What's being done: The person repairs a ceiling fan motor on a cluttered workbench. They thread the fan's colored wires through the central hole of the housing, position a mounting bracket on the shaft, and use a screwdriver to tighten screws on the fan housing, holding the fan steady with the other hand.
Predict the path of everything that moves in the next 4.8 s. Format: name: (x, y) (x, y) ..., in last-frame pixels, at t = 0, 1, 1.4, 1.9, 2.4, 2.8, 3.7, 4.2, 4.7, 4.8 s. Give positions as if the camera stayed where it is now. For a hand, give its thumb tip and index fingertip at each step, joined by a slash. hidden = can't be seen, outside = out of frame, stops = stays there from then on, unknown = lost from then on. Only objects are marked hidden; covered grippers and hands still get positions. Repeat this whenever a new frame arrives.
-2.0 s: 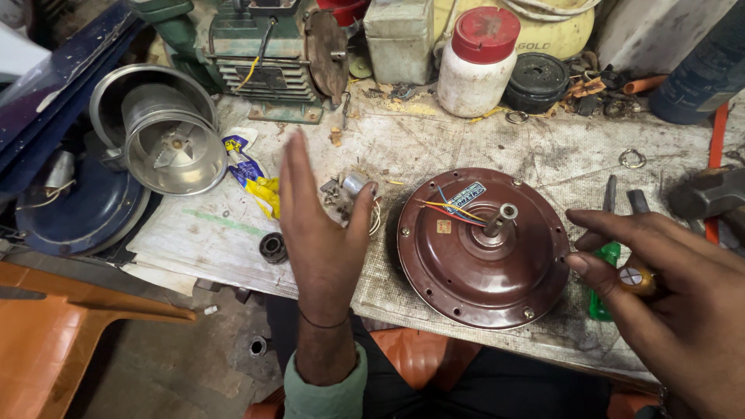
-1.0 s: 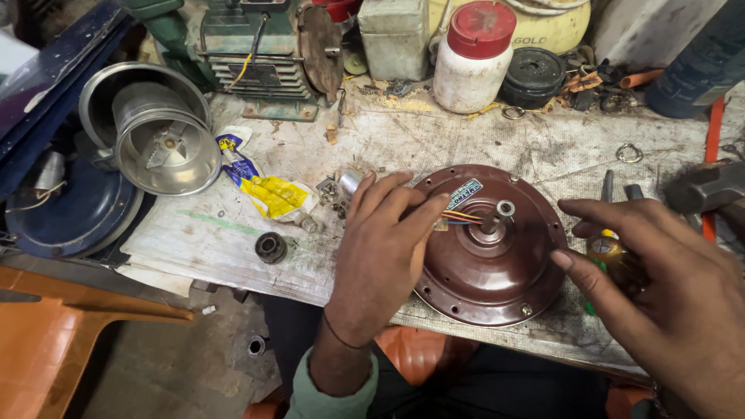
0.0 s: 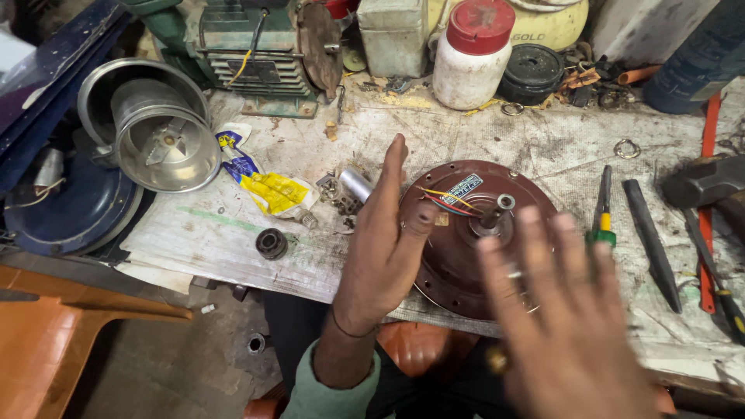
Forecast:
maroon ceiling fan motor with wires: (480, 240) (491, 240) (500, 238) (509, 237) stops
amber-handled screwdriver: (497, 358) (546, 288) (576, 240) (560, 222) (584, 226) (564, 217) (557, 205) (567, 207) (563, 198) (562, 207)
left hand: (429, 207)/(396, 141) (376, 205)/(407, 151) (473, 222)/(441, 158) (448, 216)/(437, 158) (432, 209)/(434, 153) stops
right hand: (513, 335)/(488, 237) (537, 287)/(496, 203) (535, 223)/(530, 171) (506, 214)/(549, 203) (536, 223)/(537, 176) (578, 230)/(526, 177) (556, 223)/(543, 192) (577, 233)/(519, 178) (539, 235)/(541, 183) (559, 234)/(517, 179)

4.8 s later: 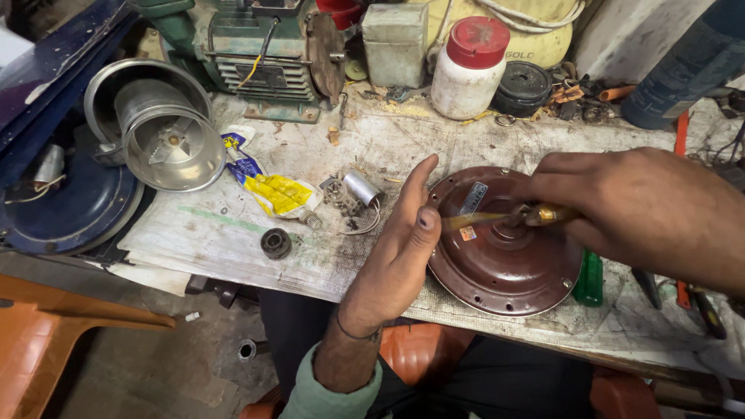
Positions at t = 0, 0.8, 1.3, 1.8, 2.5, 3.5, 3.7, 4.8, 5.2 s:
amber-handled screwdriver: (549, 214) (529, 217) (538, 215) (537, 211) (550, 216) (527, 214) (532, 211) (527, 218) (552, 220)
right hand: (547, 239)/(508, 188) (535, 228)/(528, 193) (559, 236)/(509, 184) (527, 239)/(508, 188) (548, 238)/(511, 189) (541, 234)/(527, 188) (528, 236)/(525, 194) (531, 236)/(518, 196) (535, 248)/(522, 200)

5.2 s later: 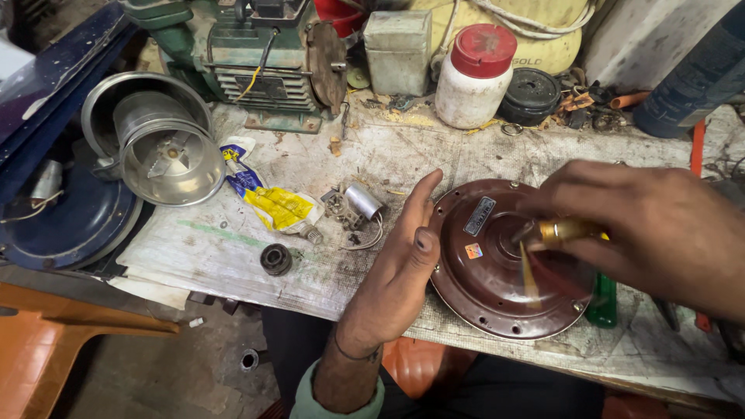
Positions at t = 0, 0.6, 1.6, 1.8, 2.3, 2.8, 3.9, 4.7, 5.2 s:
amber-handled screwdriver: (561, 232) (546, 224) (554, 232) (539, 227) (551, 232) (554, 229) (550, 235) (314, 367) (436, 315)
left hand: (423, 233)/(434, 174) (427, 233)/(436, 174) (431, 231)/(437, 174) (432, 234)/(437, 175) (427, 233)/(437, 175) (425, 232)/(436, 174) (427, 227)/(437, 173) (466, 218)/(416, 161) unknown
right hand: (544, 261)/(530, 211) (527, 247)/(539, 205) (550, 255)/(527, 209) (546, 244)/(548, 216) (564, 252)/(527, 202) (539, 264)/(526, 206) (520, 251)/(524, 195) (303, 345)/(310, 237) (257, 414)/(228, 375)

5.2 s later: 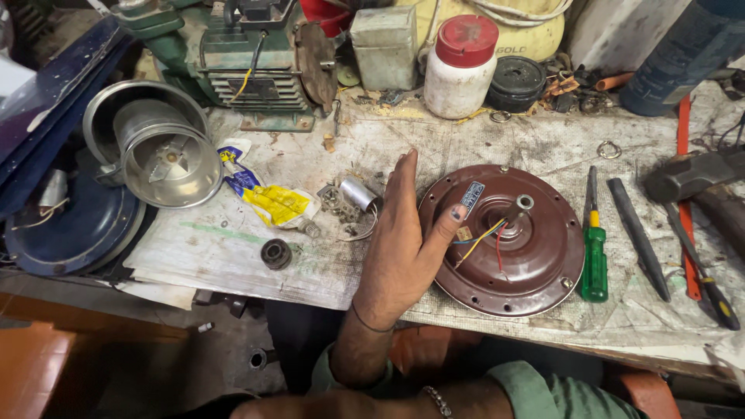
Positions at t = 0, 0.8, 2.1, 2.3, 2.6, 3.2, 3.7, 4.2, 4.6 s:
amber-handled screwdriver: (431, 300) (579, 230) (546, 213) (584, 210) (554, 232) (542, 216) (547, 217) (554, 216) (554, 218)
right hand: (261, 403)/(231, 363) (542, 237)/(508, 192) (511, 222)/(535, 208) (542, 221)/(543, 187) (510, 243)/(529, 195) (509, 226)/(517, 193) (511, 228)/(520, 190) (513, 222)/(515, 197) (512, 224)/(512, 191)

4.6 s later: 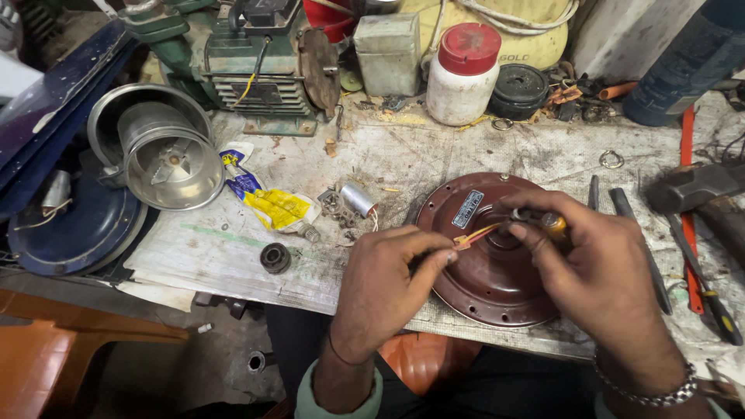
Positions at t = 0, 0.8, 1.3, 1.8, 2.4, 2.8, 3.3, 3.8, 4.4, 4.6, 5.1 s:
amber-handled screwdriver: (555, 227) (555, 234) (558, 233) (559, 232) (560, 269) (562, 267) (569, 264) (607, 232) (657, 210) stops
green-handled screwdriver: (594, 194) (594, 194) (594, 194) (594, 194) (594, 194) (594, 194) (594, 194) (594, 194) (594, 194) (591, 246) (700, 243)
left hand: (452, 255)/(450, 247) (449, 273)/(452, 262) (447, 280)/(453, 269) (474, 296)/(470, 245) (452, 270)/(458, 256) (449, 270)/(452, 260) (450, 275)/(445, 263) (485, 337)/(471, 194) (494, 334)/(469, 190) (502, 334)/(475, 192) (488, 332)/(512, 238)
right hand: (513, 232)/(513, 199) (514, 232)/(521, 197) (515, 230)/(523, 202) (519, 230)/(524, 200) (532, 271)/(525, 210) (536, 272)/(528, 211) (542, 268)/(540, 205) (581, 265)/(591, 208) (633, 269)/(608, 245) (623, 284)/(589, 263) (723, 247)/(708, 220)

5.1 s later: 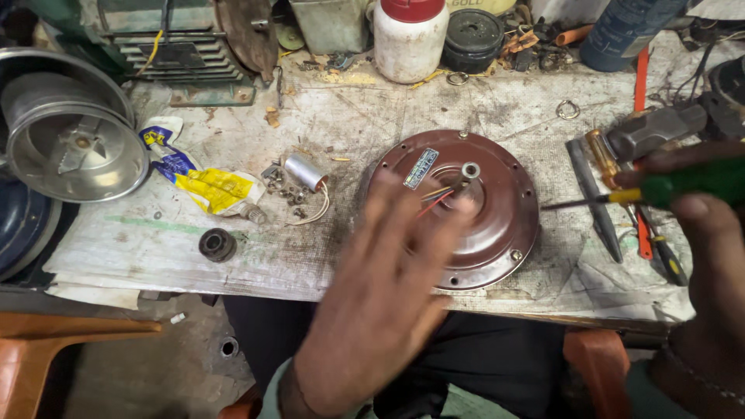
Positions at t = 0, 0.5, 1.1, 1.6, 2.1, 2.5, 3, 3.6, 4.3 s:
maroon ceiling fan motor with wires: (454, 208) (449, 210) (450, 210) (450, 210) (455, 209) (453, 209) (456, 208) (454, 208) (469, 195)
green-handled screwdriver: (652, 192) (647, 225) (644, 232) (646, 256) (586, 246) (568, 263) (571, 269) (619, 195) (597, 230)
left hand: (449, 299)/(465, 201) (499, 263)/(537, 211) (505, 260)/(534, 206) (511, 262)/(538, 216) (513, 266)/(546, 215) (518, 274)/(474, 212) (500, 270)/(429, 149) (446, 303)/(406, 178) (484, 290)/(459, 226)
right hand: (674, 193)/(661, 166) (643, 235)/(627, 202) (637, 244)/(632, 194) outside/(692, 245) (737, 214)/(667, 227) outside/(685, 285) (728, 275)/(689, 274) (631, 216)/(630, 202) (630, 229)/(616, 202)

